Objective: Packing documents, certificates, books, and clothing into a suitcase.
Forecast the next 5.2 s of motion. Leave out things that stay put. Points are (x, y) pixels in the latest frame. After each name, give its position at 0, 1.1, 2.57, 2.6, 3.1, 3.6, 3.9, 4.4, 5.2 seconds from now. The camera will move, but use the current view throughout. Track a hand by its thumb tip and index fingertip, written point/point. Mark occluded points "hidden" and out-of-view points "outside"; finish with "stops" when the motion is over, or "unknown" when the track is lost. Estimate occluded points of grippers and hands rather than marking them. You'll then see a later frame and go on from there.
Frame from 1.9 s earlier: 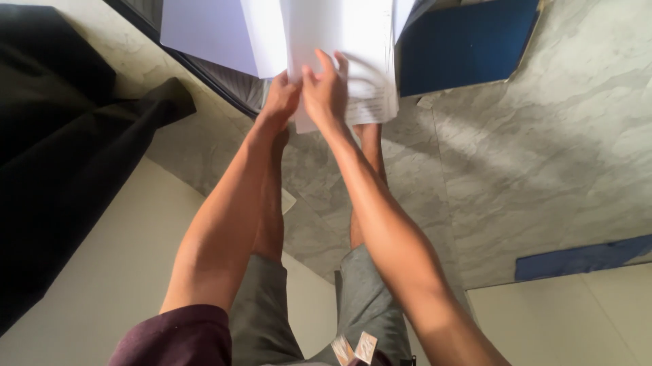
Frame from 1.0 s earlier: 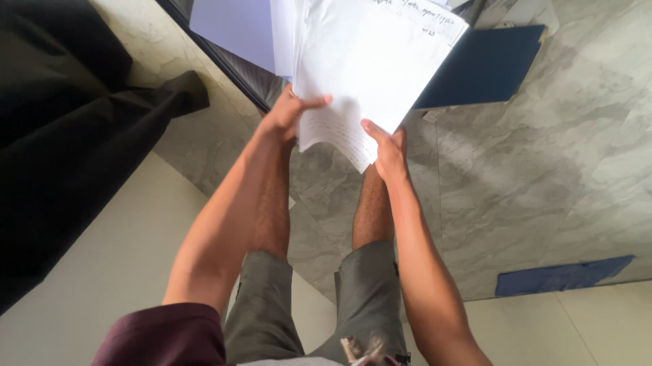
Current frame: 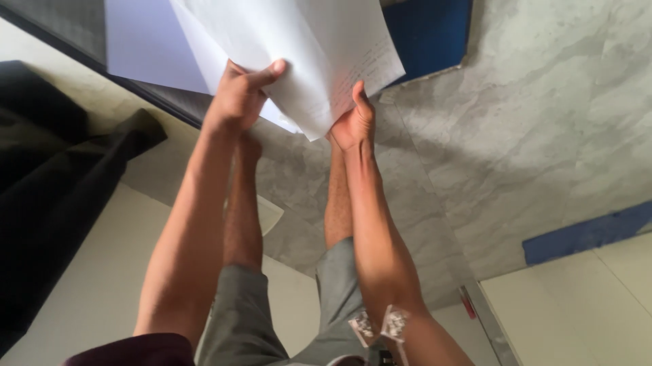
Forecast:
stack of white handwritten papers: (316, 53) (282, 65) (282, 49) (282, 48) (283, 49) (294, 53) (295, 56) (292, 53) (295, 71)
blue certificate holder: (428, 36) (389, 63) (487, 115) (488, 116) (465, 106) (483, 94) stops
white sheet with lengthwise folds: hidden hidden hidden hidden hidden hidden (433, 59) (483, 80) (473, 76)
crumpled white sheet with yellow spot: hidden hidden hidden hidden hidden hidden hidden (407, 50) (401, 26)
left hand: (280, 62)/(283, 46) (271, 95)/(260, 82) (277, 92)/(255, 67) (277, 93)/(256, 69) (277, 90)/(255, 69) (284, 87)/(256, 66) (289, 86)/(264, 65) (289, 88)/(266, 65) (282, 104)/(264, 86)
right hand: (360, 85)/(340, 67) (396, 72)/(393, 80) (487, 132)/(496, 131) (488, 132)/(498, 131) (468, 126)/(482, 128) (406, 43)/(429, 42) (418, 79)/(430, 71) (435, 83)/(465, 72) (355, 77)/(376, 29)

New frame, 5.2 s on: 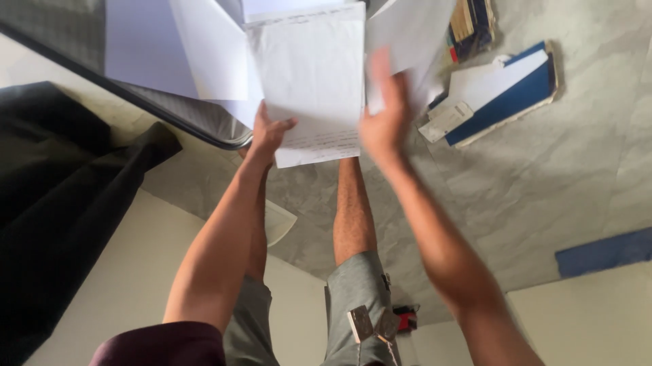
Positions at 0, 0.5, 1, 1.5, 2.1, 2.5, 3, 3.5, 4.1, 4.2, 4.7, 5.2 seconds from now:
stack of white handwritten papers: (308, 86) (313, 98) (309, 83) (300, 94) (284, 146) (266, 100) (305, 55) (306, 50) (269, 23) (278, 15) (274, 14) (238, 100)
crumpled white sheet with yellow spot: (407, 46) (308, 58) (310, 71) (301, 89) (286, 140) (271, 95) (305, 50) (305, 45) (265, 5) (274, 2) (272, 7) hidden
half-folded white printed document: (216, 51) (216, 51) (216, 51) (216, 51) (216, 51) (216, 51) (216, 37) (235, 50) (193, 73) (196, 72) (276, 91) (236, 71)
left hand: (295, 119)/(278, 101) (276, 96)/(282, 101) (279, 94)/(276, 101) (271, 102)/(267, 93) (263, 131)/(260, 126) (221, 86)/(207, 78) (243, 52)/(202, 42) (244, 66)/(204, 59) (246, 119)/(242, 84) (240, 123)/(231, 86) (227, 183)/(241, 140) (232, 101)/(144, 80)
right hand: (363, 95)/(381, 52) (270, 130)/(267, 108) (343, 91)/(363, 82) (332, 104)/(343, 102) (285, 153)/(284, 137) (279, 116)/(291, 98) (309, 86)/(333, 63) (306, 80)/(328, 63) (268, 79)/(282, 63) (275, 79)/(287, 58) (335, 46)/(332, 46) (276, 95)/(270, 81)

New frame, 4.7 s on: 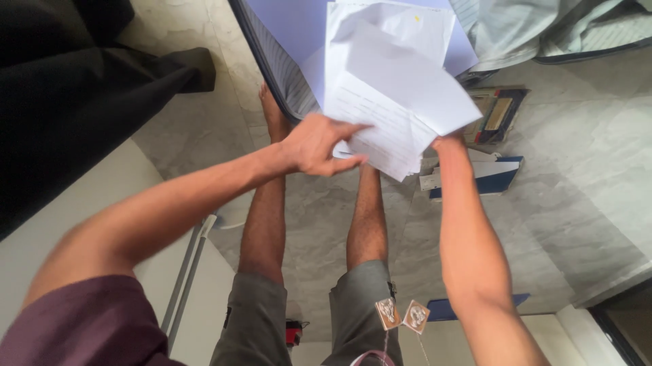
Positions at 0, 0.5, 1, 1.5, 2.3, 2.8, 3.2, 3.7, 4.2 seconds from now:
stack of white handwritten papers: (397, 33) (356, 89) (356, 85) (405, 68) (415, 68) hidden hidden hidden hidden
lavender folder with white label: (295, 33) (295, 33) (295, 33) (295, 33) (392, 27) (394, 45) (377, 67) (396, 71) (393, 108)
half-folded white printed document: (395, 102) (377, 67) (368, 63) (410, 54) hidden hidden hidden hidden hidden
left hand: (357, 168)/(377, 134) (359, 90)/(289, 20) (344, 95)/(284, 17) (351, 62)/outside (363, 60)/(367, 47) (391, 91)/(388, 64) (369, 47)/(354, 9) (374, 47)/(372, 23) (348, 95)/(360, 57)
right hand: (437, 89)/(424, 85) (387, 103)/(380, 87) (385, 90)/(378, 82) (409, 86)/(405, 81) (385, 73)/(396, 72) (421, 72)/(405, 70) (405, 55)/(429, 74) (434, 59)/(436, 55) (452, 143)/(514, 63)

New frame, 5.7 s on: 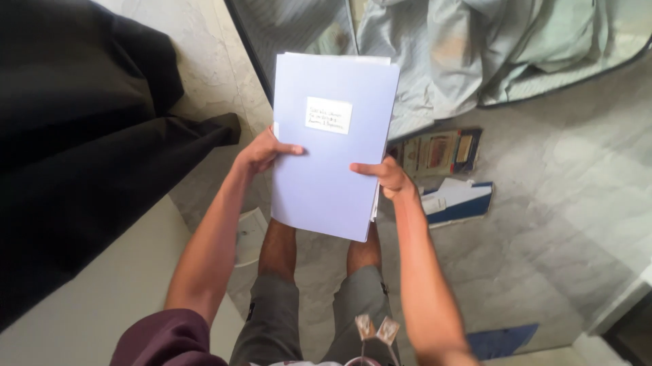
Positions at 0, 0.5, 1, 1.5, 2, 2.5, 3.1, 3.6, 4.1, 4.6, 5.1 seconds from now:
lavender folder with white label: (328, 145) (350, 164) (353, 185) (361, 178) stops
white sheet with lengthwise folds: (458, 195) (458, 195) (458, 195) (458, 195) (427, 201) (461, 220) (444, 219) (421, 201) (399, 198) (418, 204) (417, 212)
printed white ticket slip: (434, 204) (434, 204) (434, 204) (434, 204) (409, 207) (437, 231) (420, 220) (396, 196) (383, 192) (399, 191) hidden
left hand: (302, 152)/(303, 126) (329, 174)/(331, 159) (344, 186)/(336, 170) (371, 196)/(374, 182) (411, 193)/(412, 184) (429, 212)/(427, 204) (394, 229)/(409, 220) (383, 201)/(384, 194) (377, 195)/(377, 190) (376, 194)/(391, 180) (401, 204)/(397, 210)
right hand: (352, 171)/(348, 156) (369, 187)/(376, 174) (361, 199)/(365, 198) (391, 203)/(403, 199) (409, 196)/(411, 201) (431, 220)/(429, 218) (404, 218)/(412, 216) (398, 203)/(420, 194) (403, 194)/(394, 187) (420, 206)/(420, 204) (395, 207)/(395, 204)

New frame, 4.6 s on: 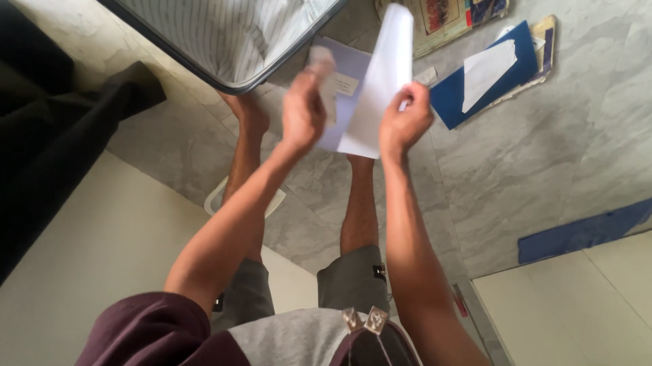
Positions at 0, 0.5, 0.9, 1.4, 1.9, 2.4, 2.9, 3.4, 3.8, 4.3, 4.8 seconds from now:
lavender folder with white label: (344, 97) (344, 97) (344, 97) (344, 97) (344, 97) (344, 97) (322, 106) (307, 142) (308, 128) (325, 103) (325, 103)
white sheet with lengthwise folds: (382, 86) (365, 100) (371, 115) (382, 108) (366, 137) (412, 141) (420, 148) (366, 118) (338, 101) hidden hidden
printed white ticket slip: (324, 76) hidden hidden hidden hidden hidden hidden hidden hidden (328, 100) (374, 87)
left hand: (315, 95)/(325, 63) (360, 97)/(365, 108) (358, 106)/(364, 112) (340, 88)/(344, 101) (337, 118)/(338, 116) (332, 106)/(350, 68) (337, 91)/(349, 66) (303, 98)/(312, 94) (305, 92)/(314, 92) (323, 89)/(328, 75) (368, 82)/(378, 75)
right hand: (402, 89)/(402, 87) (360, 105)/(359, 100) (385, 110)/(380, 110) (431, 108)/(426, 107) (384, 133)/(389, 126) (416, 137)/(430, 136) (422, 145)/(434, 143) (358, 121)/(365, 122) (310, 120)/(318, 121) (378, 90)/(392, 91) (404, 78)/(413, 80)

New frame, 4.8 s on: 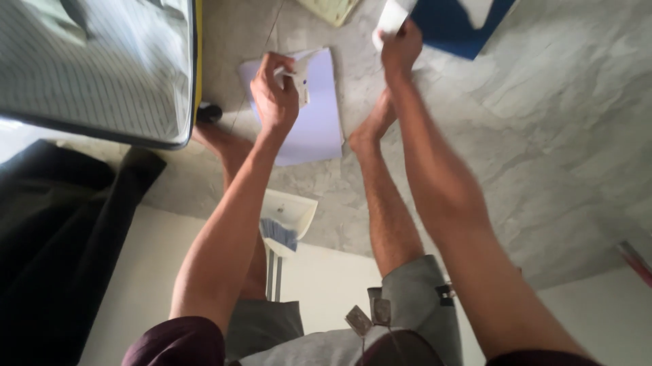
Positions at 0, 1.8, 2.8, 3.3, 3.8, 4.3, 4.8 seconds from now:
blue certificate holder: (458, 22) (433, 34) (461, 15) (461, 25) (462, 29) (430, 26) (335, 69)
torn white paper piece: (477, 10) (477, 10) (493, 25) (502, 33) (504, 55) (508, 39) (428, 35)
right hand: (381, 30)/(393, 26) (466, 41)/(472, 36) (463, 45)/(452, 47) (505, 43)/(514, 26) (489, 66)/(498, 50) (478, 59)/(485, 46) (357, 87)/(362, 78)

